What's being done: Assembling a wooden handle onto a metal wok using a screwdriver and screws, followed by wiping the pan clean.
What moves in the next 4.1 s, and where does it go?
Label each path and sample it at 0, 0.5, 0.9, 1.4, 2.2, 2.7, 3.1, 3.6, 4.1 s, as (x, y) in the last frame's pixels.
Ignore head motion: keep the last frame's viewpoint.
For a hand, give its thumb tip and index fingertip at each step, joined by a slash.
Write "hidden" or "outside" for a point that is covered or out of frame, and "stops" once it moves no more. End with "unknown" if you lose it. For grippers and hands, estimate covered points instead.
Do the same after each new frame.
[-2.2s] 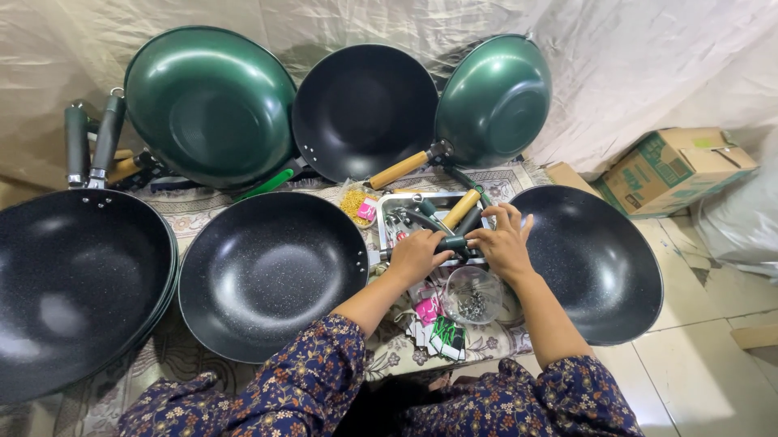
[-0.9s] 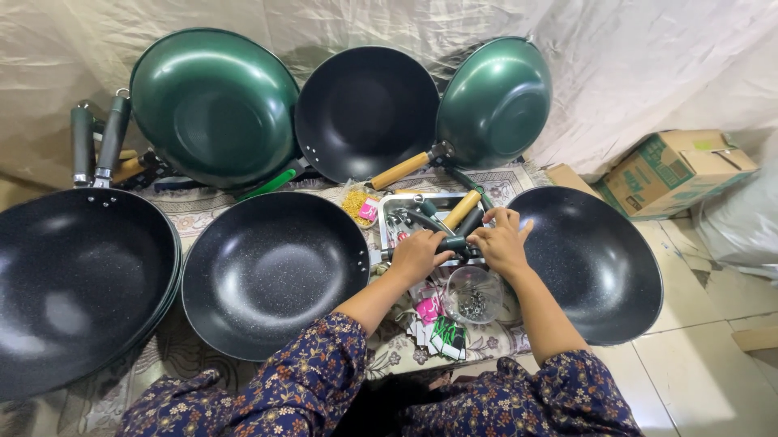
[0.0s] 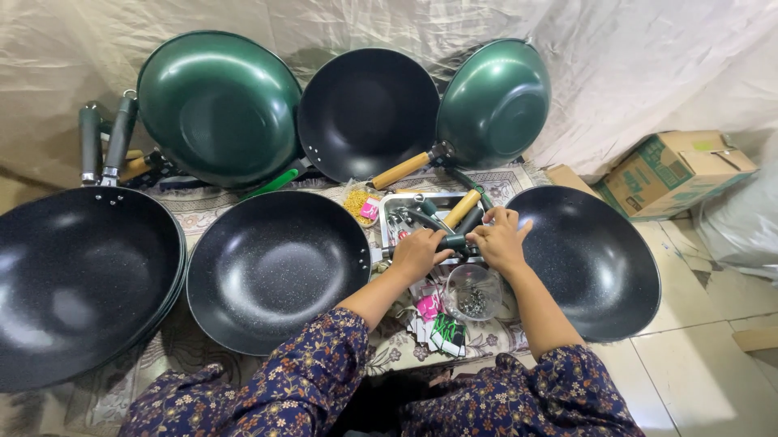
yellow rubber band: hidden hidden hidden hidden hidden (357, 185) (363, 190) (372, 195) (390, 198)
left hand: (451, 252)/(444, 236) (445, 254)/(440, 236) (379, 200)/(376, 196) (353, 190)/(356, 193) (349, 191)/(348, 192) (352, 191)/(354, 190) (358, 196)/(358, 194) (361, 205)/(359, 200) (373, 214)/(374, 213)
right hand: (468, 238)/(473, 241) (466, 231)/(467, 228) (416, 201)/(418, 199) (364, 197)/(363, 196) (359, 187)/(364, 192) (363, 189)/(364, 190) (370, 190)/(374, 189) (387, 189)/(391, 186) (407, 194)/(411, 191)

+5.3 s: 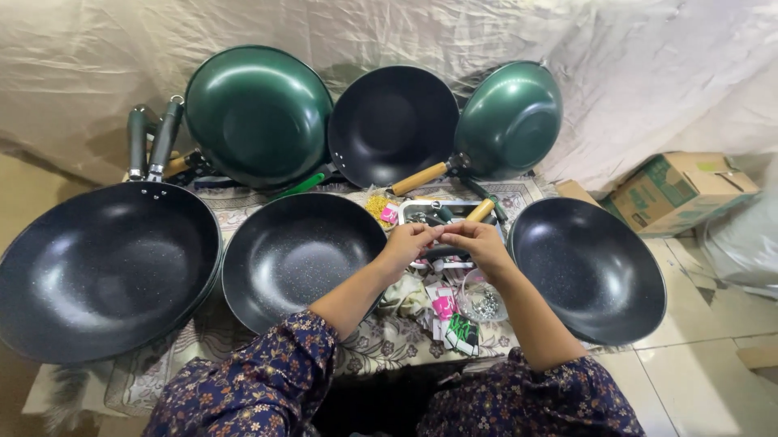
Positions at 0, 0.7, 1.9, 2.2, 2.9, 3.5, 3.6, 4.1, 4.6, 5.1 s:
pink paper tag: (444, 306) (444, 306) (449, 310) (448, 300) (424, 243) (425, 246) (425, 246) (427, 250) stops
yellow rubber band: (436, 232) (459, 234) (460, 235) (460, 234) (443, 233) (437, 232) (437, 232) (437, 235) (436, 232) (429, 238)
left hand: (442, 229)/(441, 240) (457, 284)/(454, 283) (447, 298)/(451, 288) (446, 294)/(452, 287) (418, 254)/(412, 246) (430, 261)/(415, 247) (430, 262)/(415, 249) (430, 260)/(421, 245) (423, 245)/(418, 244) (426, 246)/(420, 245)
right hand: (439, 235)/(439, 226) (460, 237)/(459, 236) (459, 236)/(459, 235) (459, 235)/(460, 234) (441, 233)/(442, 233) (437, 232)/(438, 230) (435, 233)/(438, 230) (433, 236)/(436, 232) (436, 232)/(439, 229) (425, 237)/(428, 230)

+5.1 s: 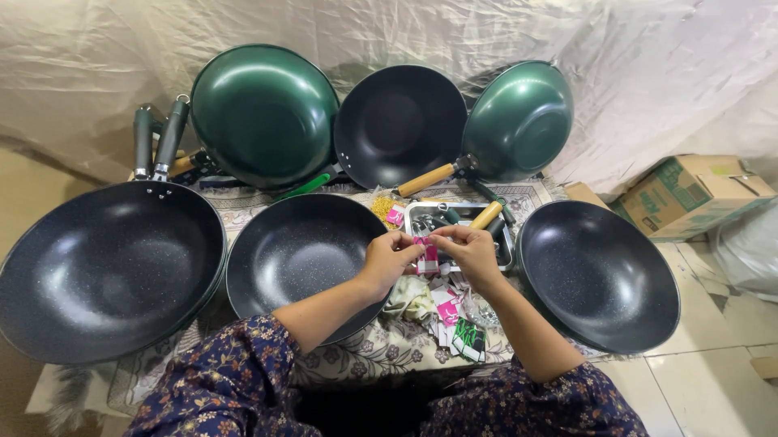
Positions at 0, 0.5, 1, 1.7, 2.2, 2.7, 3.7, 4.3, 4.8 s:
left hand: (425, 247)/(419, 246) (426, 247)/(420, 245) (427, 246)/(421, 245) (426, 246)/(420, 245) (428, 250)/(424, 247) (429, 244)/(426, 237) (429, 259)/(430, 228) (421, 246)/(429, 241) (418, 241)/(420, 244)
right hand: (424, 238)/(427, 231) (424, 241)/(428, 234) (426, 239)/(429, 232) (426, 240)/(429, 237) (427, 240)/(430, 238) (430, 238)/(431, 233) (426, 246)/(427, 247) (425, 244)/(426, 244) (421, 243)/(420, 243)

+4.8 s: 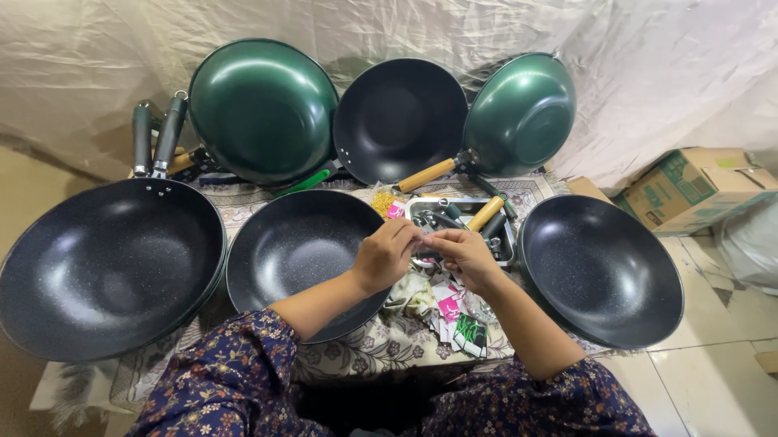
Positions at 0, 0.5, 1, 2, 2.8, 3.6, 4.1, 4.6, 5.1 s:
pink paper tag: (421, 244) (420, 243) (416, 239) (415, 234) (415, 235) (414, 243) (419, 255) (465, 254) (495, 250)
yellow rubber band: (421, 237) (421, 235) (415, 233) (403, 224) (394, 218) (397, 225) (407, 233) (465, 230) (499, 229)
left hand: (418, 238)/(420, 241) (420, 236)/(415, 236) (408, 224)/(403, 226) (408, 218)/(402, 217) (402, 218)/(400, 220) (399, 222)/(403, 223) (409, 226)/(414, 224) (472, 229)/(464, 224) (504, 230)/(496, 221)
right hand: (421, 240)/(420, 239) (422, 239)/(424, 236) (422, 242)/(423, 241) (426, 250)/(426, 241) (430, 245)/(428, 234) (432, 242)/(431, 231) (443, 242)/(440, 233) (474, 235)/(475, 226) (503, 237)/(504, 234)

